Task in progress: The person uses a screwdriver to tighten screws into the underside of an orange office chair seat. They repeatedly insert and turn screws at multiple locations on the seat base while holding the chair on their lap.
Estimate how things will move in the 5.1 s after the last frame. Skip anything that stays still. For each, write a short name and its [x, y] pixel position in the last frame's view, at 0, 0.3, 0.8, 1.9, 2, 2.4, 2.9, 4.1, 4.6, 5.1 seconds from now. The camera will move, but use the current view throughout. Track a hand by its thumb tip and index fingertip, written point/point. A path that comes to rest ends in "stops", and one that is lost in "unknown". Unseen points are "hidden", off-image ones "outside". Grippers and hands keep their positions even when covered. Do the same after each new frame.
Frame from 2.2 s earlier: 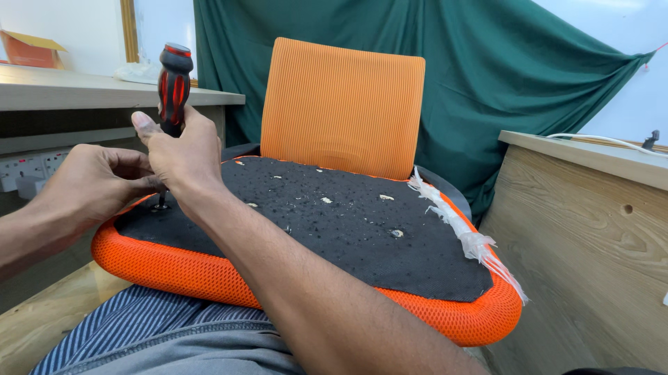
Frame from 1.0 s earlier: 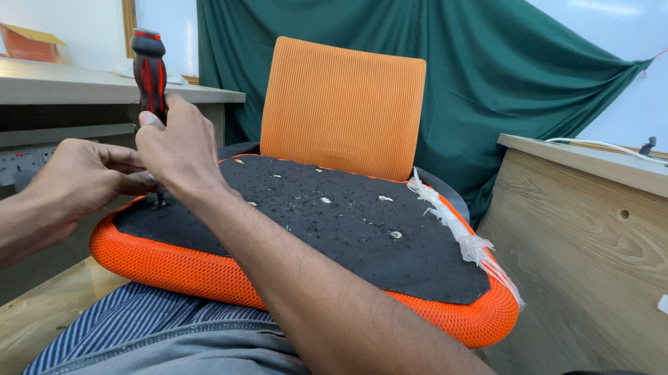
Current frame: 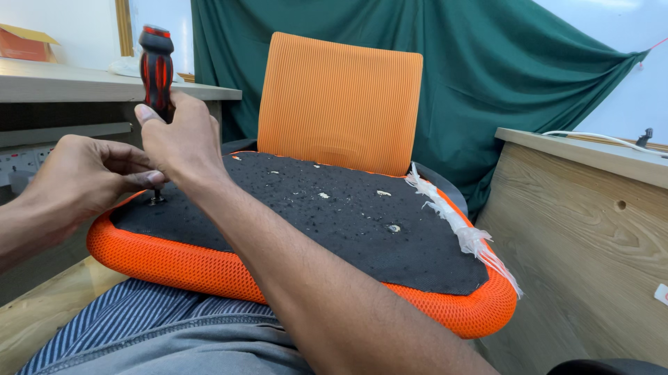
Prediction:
red and black screwdriver: [157, 104] [156, 104] [155, 99] [147, 100] [145, 97] [143, 96] [164, 97] [166, 99] [152, 95] [153, 96]
left hand: [157, 181]/[160, 172] [166, 182]/[154, 179] [157, 171]/[153, 172] [157, 171]/[157, 170] [156, 170]/[164, 173] [160, 166]/[166, 170] [165, 176]/[171, 174] [163, 174]/[167, 176] [161, 171]/[158, 172] [153, 171]/[154, 167]
right hand: [141, 110]/[152, 119] [152, 111]/[163, 101] [128, 107]/[147, 107] [134, 113]/[149, 100] [138, 108]/[147, 97] [131, 107]/[152, 112] [142, 100]/[170, 96] [148, 105]/[156, 111] [138, 106]/[154, 100] [137, 102]/[147, 91]

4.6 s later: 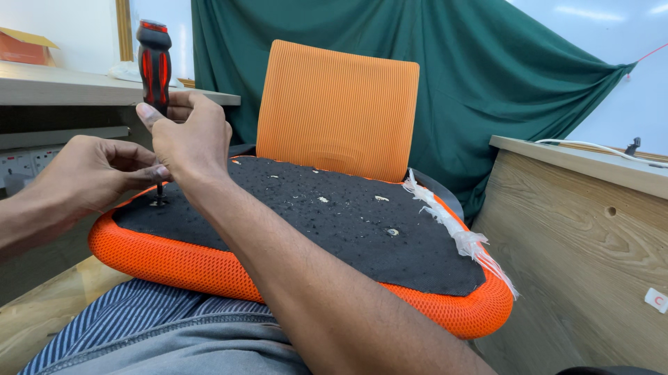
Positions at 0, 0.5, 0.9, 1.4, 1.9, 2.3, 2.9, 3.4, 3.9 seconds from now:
red and black screwdriver: [157, 101] [157, 102] [156, 101] [183, 110] [162, 96] [170, 99] [176, 97] [175, 102] [170, 103]
left hand: [163, 175]/[160, 176] [155, 174]/[156, 170] [150, 172]/[152, 168] [166, 175]/[166, 170] [160, 166]/[161, 163] [170, 164]/[180, 163] [173, 169]/[175, 162] [171, 177]/[165, 171] [170, 170]/[173, 171]
right hand: [144, 111]/[158, 106] [143, 108]/[152, 97] [136, 107]/[149, 110] [152, 106]/[171, 131] [141, 98]/[168, 120] [161, 105]/[176, 110] [143, 106]/[181, 113] [151, 112]/[174, 119] [154, 106]/[174, 99]

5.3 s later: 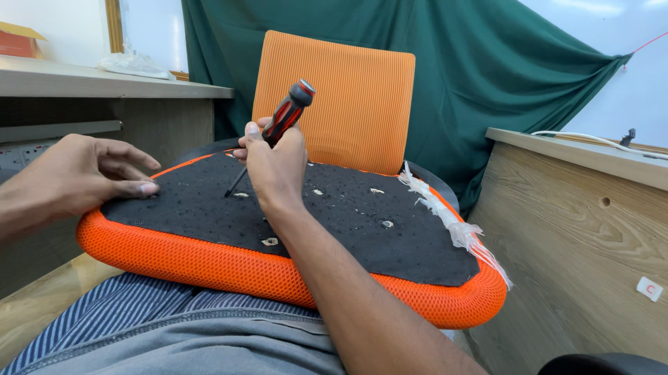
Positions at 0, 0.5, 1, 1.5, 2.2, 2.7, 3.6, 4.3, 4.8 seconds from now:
red and black screwdriver: [274, 131] [274, 138] [273, 139] [273, 139] [273, 140] [257, 126] [182, 100] stops
left hand: [152, 196]/[149, 174] [169, 194]/[142, 180] [175, 192]/[175, 178] [156, 184]/[158, 164] [162, 191]/[164, 175] [145, 187]/[148, 169] [133, 191]/[145, 176] stops
right hand: [252, 125]/[259, 123] [254, 124]/[261, 131] [250, 126]/[259, 132] [251, 127]/[261, 133] [251, 128]/[260, 133] [230, 110]/[241, 120] [150, 92]/[172, 97] [147, 91]/[175, 102] [144, 89]/[174, 96]

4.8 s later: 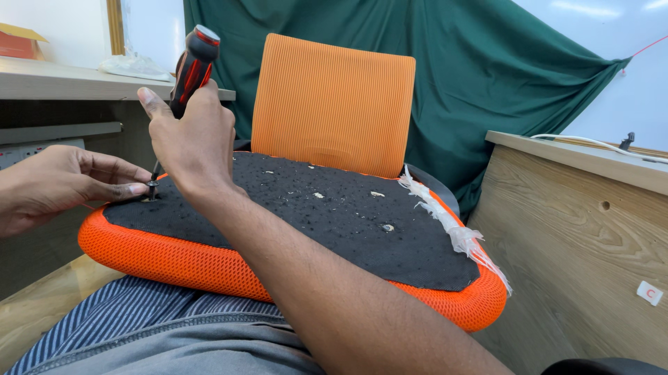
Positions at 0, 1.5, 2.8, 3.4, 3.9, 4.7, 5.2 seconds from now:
red and black screwdriver: [179, 104] [141, 77] [287, 116] [326, 94] [195, 172] [166, 138] [139, 129]
black screw: [152, 191] [152, 192] [244, 197] [265, 224] stops
left hand: [136, 194]/[145, 184] [150, 166]/[153, 162] [255, 205]/[242, 183] [245, 188]/[239, 169] [170, 175]/[177, 190] [95, 180]/[108, 191] [105, 193]/[115, 226]
right hand: [143, 94]/[174, 101] [137, 83]/[146, 80] [277, 127]/[274, 138] [315, 110]/[316, 108] [219, 157]/[211, 149] [136, 153]/[158, 167] [119, 179]/[153, 166]

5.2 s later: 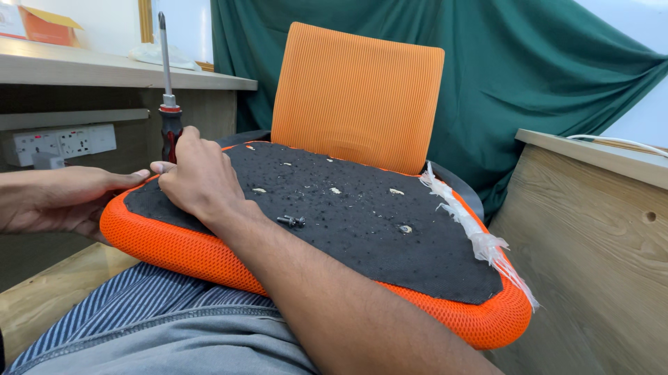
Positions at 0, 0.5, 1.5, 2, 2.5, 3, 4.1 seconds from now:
red and black screwdriver: [170, 117] [163, 115] [167, 118] [129, 123] [130, 128] [128, 133] [128, 135]
left hand: [138, 178]/[146, 210] [138, 168]/[139, 210] [139, 170]/[137, 212] [140, 169]/[137, 211] [140, 171]/[136, 214] [139, 170]/[131, 213] [142, 172]/[126, 212]
right hand: [151, 165]/[183, 154] [140, 163]/[167, 158] [146, 171]/[173, 157] [139, 174]/[168, 156] [140, 177]/[160, 158] [144, 179]/[155, 155] [143, 177]/[154, 152]

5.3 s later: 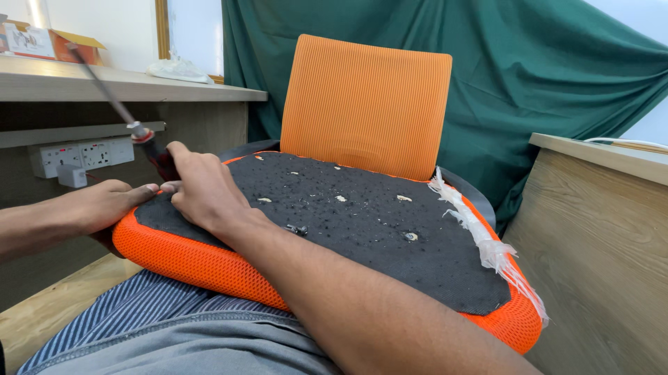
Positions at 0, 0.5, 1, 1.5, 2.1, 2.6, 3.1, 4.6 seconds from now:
red and black screwdriver: [146, 141] [194, 122] [188, 131] [175, 127] [190, 125] [157, 156] [89, 109] [197, 124]
left hand: [155, 184]/[143, 223] [154, 183]/[141, 222] [153, 183]/[144, 222] [152, 184]/[145, 226] [153, 185]/[146, 219] [150, 163]/[166, 137] [86, 88]/[116, 108] [154, 193]/[154, 219]
right hand: [166, 188]/[173, 164] [170, 173]/[188, 159] [158, 175]/[184, 169] [152, 175]/[179, 167] [167, 169]/[194, 172] [163, 171]/[179, 168] [157, 170]/[166, 145] [177, 165]/[191, 162]

